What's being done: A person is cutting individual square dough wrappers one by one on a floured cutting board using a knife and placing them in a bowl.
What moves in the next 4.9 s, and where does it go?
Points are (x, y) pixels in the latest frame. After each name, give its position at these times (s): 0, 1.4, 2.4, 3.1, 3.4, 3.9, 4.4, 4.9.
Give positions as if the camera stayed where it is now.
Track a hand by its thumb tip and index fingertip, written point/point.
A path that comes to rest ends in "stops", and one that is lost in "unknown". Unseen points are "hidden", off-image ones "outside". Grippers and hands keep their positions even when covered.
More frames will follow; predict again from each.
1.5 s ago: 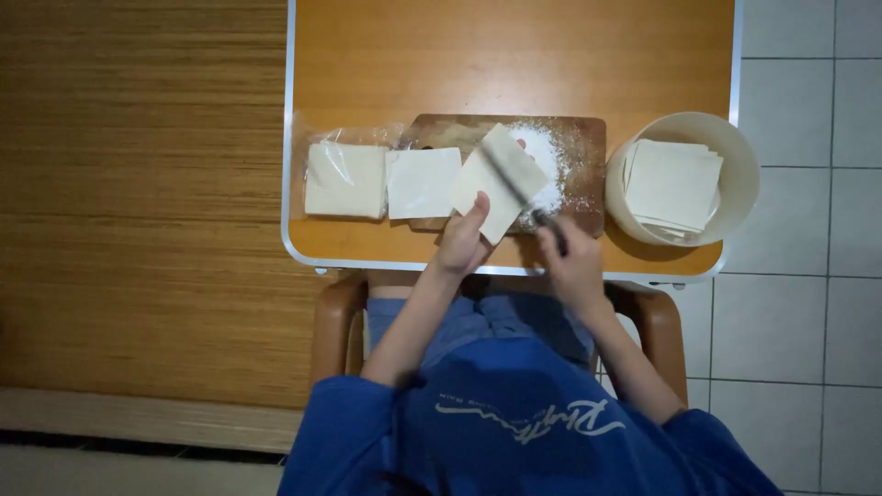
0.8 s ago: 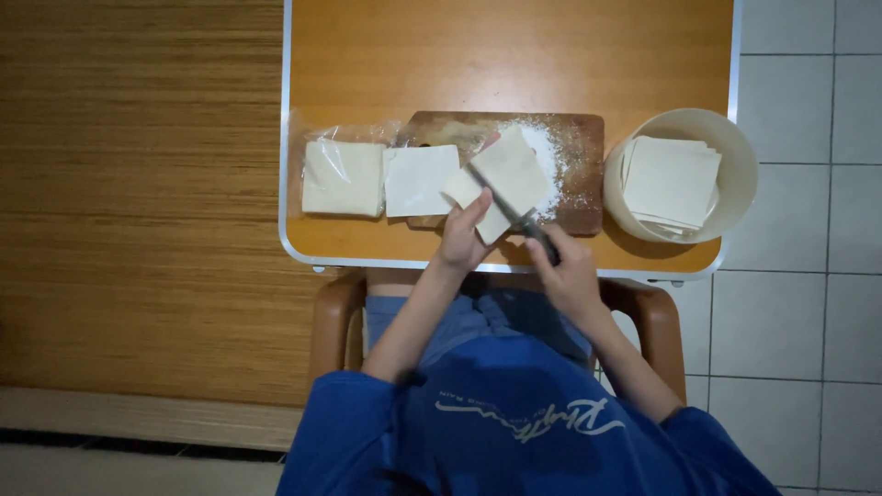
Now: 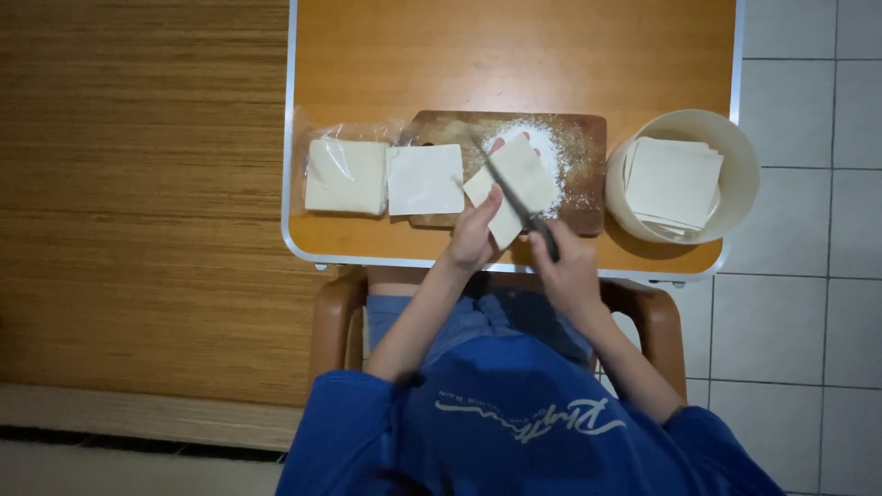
black-handled knife: (514, 200) (522, 192) (532, 184) (521, 198) (554, 172) (610, 113) (585, 137) (519, 200)
square dough wrapper: (509, 187) (502, 188) (503, 186) (506, 187) (504, 189) (515, 189) (520, 207) (507, 188)
left hand: (503, 187)/(525, 173) (493, 178)/(509, 156) (489, 185)/(512, 175) (491, 182)/(514, 167) (482, 172)/(514, 159) (451, 193)/(497, 174) (492, 165)/(540, 158) (470, 180)/(503, 137)
right hand: (527, 232)/(531, 235) (537, 219)/(540, 225) (550, 214)/(554, 213) (531, 223)/(534, 236) (564, 206)/(560, 211) (548, 192)/(574, 191) (568, 188)/(583, 193) (535, 228)/(541, 222)

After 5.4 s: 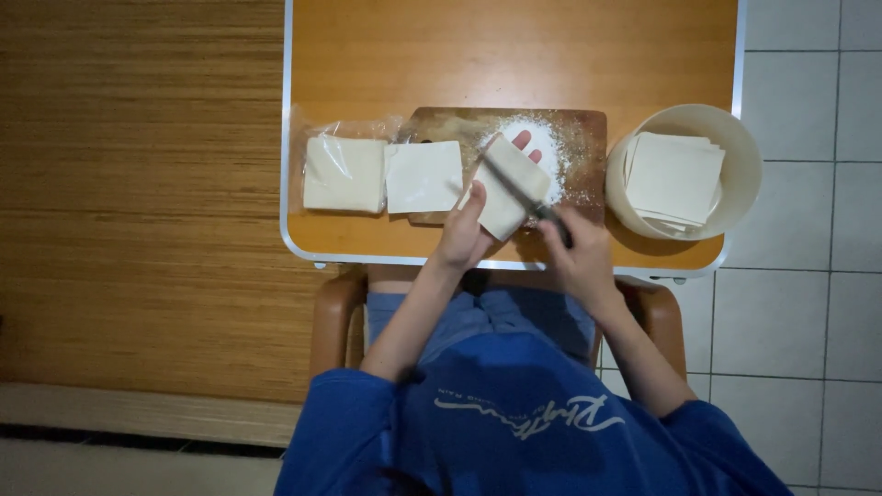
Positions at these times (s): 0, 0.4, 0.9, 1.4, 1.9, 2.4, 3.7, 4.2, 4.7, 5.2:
black-handled knife: (518, 193) (527, 187) (528, 181) (529, 184) (523, 189) (516, 198) (597, 122) (577, 104) (500, 212) (518, 193)
left hand: (480, 177)/(503, 133) (482, 180)/(508, 134) (484, 182)/(511, 140) (491, 184)/(519, 143) (489, 183)/(519, 142) (479, 173)/(510, 135) (460, 166)/(501, 136) (480, 187)/(514, 175) (459, 169)/(499, 154) (470, 177)/(505, 161)
right hand: (538, 220)/(541, 215) (544, 215)/(545, 217) (544, 210)/(545, 219) (545, 214)/(549, 216) (538, 219)/(541, 224) (535, 223)/(536, 232) (542, 200)/(565, 200) (542, 182)/(572, 175) (529, 246)/(530, 239) (537, 223)/(540, 227)

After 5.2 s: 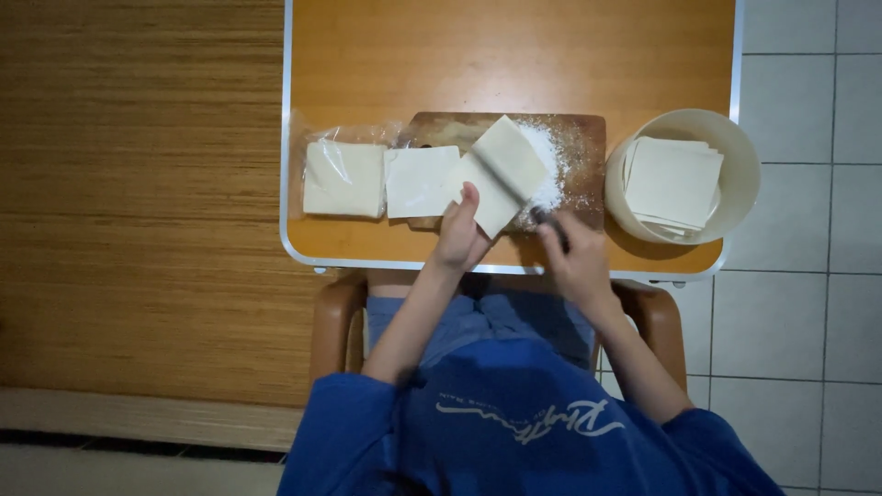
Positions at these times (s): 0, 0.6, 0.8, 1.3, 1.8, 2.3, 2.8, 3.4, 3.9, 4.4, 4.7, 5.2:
black-handled knife: (517, 196) (506, 202) (518, 196) (528, 192) (504, 203) (529, 177) (556, 172) (521, 188) (514, 198) (520, 194) (525, 183) (524, 185)
square dough wrapper: (498, 175) (502, 178) (510, 178) (510, 183) (510, 178) (504, 177) (498, 181) (507, 181) (505, 186) (508, 190) (510, 191) (502, 192)
left hand: (468, 180)/(504, 164) (478, 179)/(513, 165) (484, 180)/(518, 168) (486, 192)/(515, 179) (495, 185)/(518, 166) (481, 187)/(512, 174) (475, 177)/(507, 162) (484, 179)/(509, 164) (483, 186)/(511, 169) (490, 169)/(521, 154) (493, 184)/(518, 171) (483, 188)/(512, 176)
right hand: (536, 225)/(538, 229) (527, 231)/(530, 230) (530, 226)/(532, 235) (543, 226)/(545, 222) (521, 242)/(522, 242) (546, 214)/(549, 220) (567, 214)/(561, 218) (536, 223)/(541, 221) (530, 223)/(534, 228) (531, 222)/(539, 231) (536, 219)/(544, 227) (538, 218)/(542, 221)

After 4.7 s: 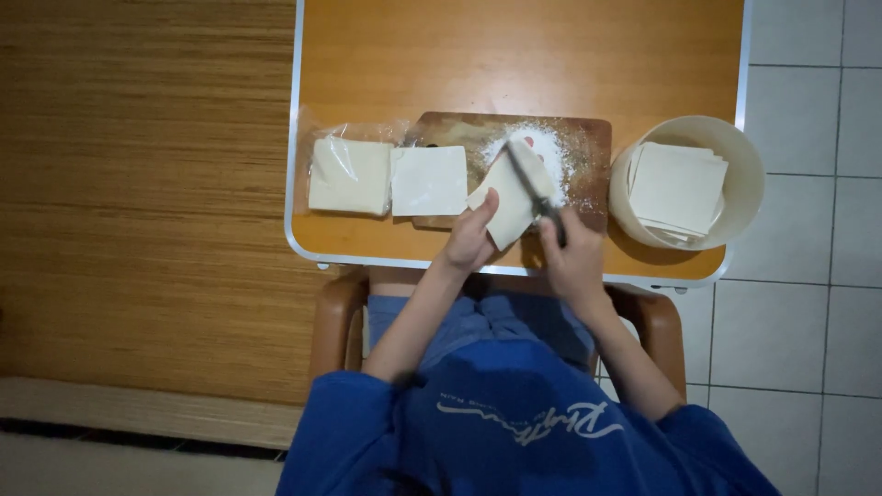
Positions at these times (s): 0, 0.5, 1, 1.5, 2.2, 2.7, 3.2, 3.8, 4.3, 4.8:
black-handled knife: (529, 186) (528, 187) (510, 198) (520, 195) (595, 142) (593, 125) (516, 211) (508, 208) (530, 192) (592, 139)
square dough wrapper: (514, 193) (506, 194) (502, 191) (505, 194) (514, 197) (519, 219) (505, 190) (506, 187) (508, 189) (513, 189)
left hand: (498, 186)/(523, 173) (488, 190)/(517, 179) (491, 164)/(522, 149) (492, 182)/(518, 162) (487, 175)/(530, 164) (498, 202)/(531, 199) (489, 171)/(529, 150) (487, 179)/(516, 139) (492, 178)/(521, 139) (491, 174)/(526, 147)
right hand: (540, 222)/(547, 230) (542, 221)/(545, 224) (527, 231)/(534, 235) (538, 222)/(543, 228) (539, 214)/(560, 214) (547, 203)/(573, 193) (539, 240)/(541, 238) (527, 239)/(532, 235) (543, 228)/(547, 221) (561, 205)/(571, 202)

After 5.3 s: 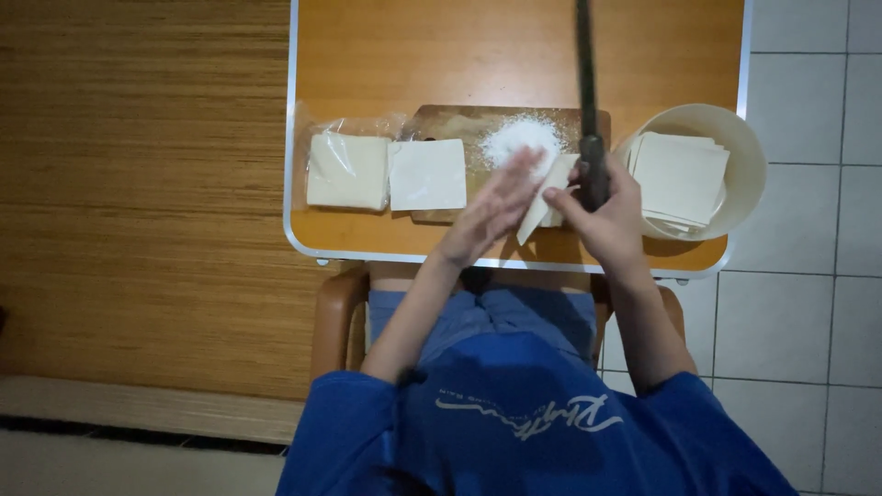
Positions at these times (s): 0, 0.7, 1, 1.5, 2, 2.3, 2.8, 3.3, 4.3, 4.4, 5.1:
black-handled knife: (588, 103) (513, 199) (514, 197) (533, 174) (528, 187) (531, 184) (563, 165) (500, 202) (530, 183) (528, 187) (552, 174)
square dough wrapper: (549, 194) (497, 171) (500, 174) (495, 174) (494, 177) (496, 176) (492, 173) (490, 177) (497, 185) (498, 184) (492, 173)
left hand: (510, 199)/(527, 143) (468, 160)/(501, 144) (473, 158)/(512, 139) (473, 173)/(507, 156) (474, 177)/(506, 159) (479, 176)/(511, 159) (470, 173)/(502, 157) (479, 178)/(511, 165) (488, 192)/(515, 177) (490, 191)/(517, 177) (464, 180)/(498, 161)
right hand: (541, 190)/(571, 175) (536, 230)/(533, 231) (528, 231)/(529, 229) (546, 218)/(542, 218) (545, 229)/(545, 230) (544, 227)/(542, 229) (573, 211)/(564, 216) (513, 240)/(515, 236) (545, 218)/(541, 218) (539, 218)/(535, 223) (566, 214)/(554, 221)

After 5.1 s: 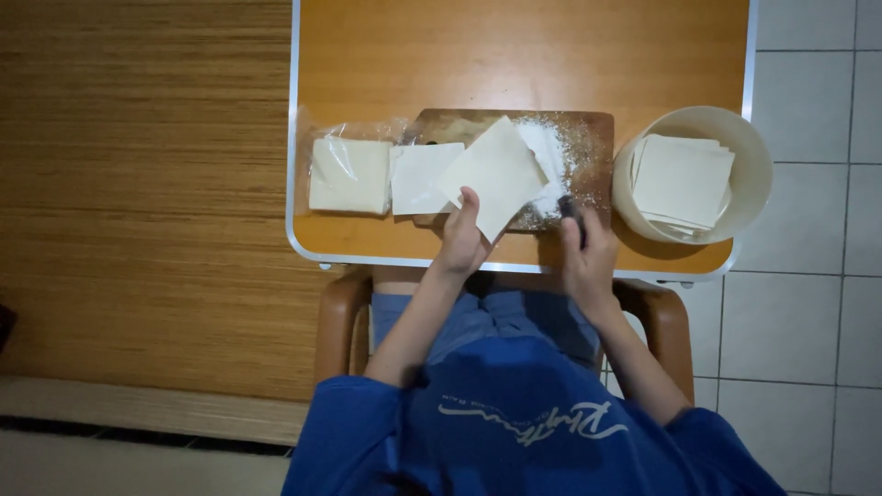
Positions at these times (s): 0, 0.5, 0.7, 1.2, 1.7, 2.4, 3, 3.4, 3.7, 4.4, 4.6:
black-handled knife: (554, 179) (504, 200) (533, 180) (533, 176) (525, 184) (621, 116) (624, 129) (536, 178) (535, 183) (528, 182) (534, 186)
square dough wrapper: (493, 178) (489, 174) (484, 175) (486, 171) (486, 173) (516, 182) (514, 204) (506, 192) stops
left hand: (465, 185)/(500, 166) (468, 177)/(506, 156) (468, 175)/(507, 156) (460, 171)/(503, 151) (464, 170)/(505, 148) (490, 202)/(512, 179) (486, 177)/(520, 141) (475, 170)/(518, 135) (477, 173)/(515, 135) stops
right hand: (568, 219)/(556, 225) (523, 243)/(529, 236) (550, 224)/(545, 227) (549, 221)/(545, 221) (545, 222)/(543, 227) (548, 197)/(578, 194) (573, 196)/(589, 198) (557, 215)/(555, 212) (554, 217)/(553, 217) (546, 222)/(543, 225) (545, 220)/(547, 217)

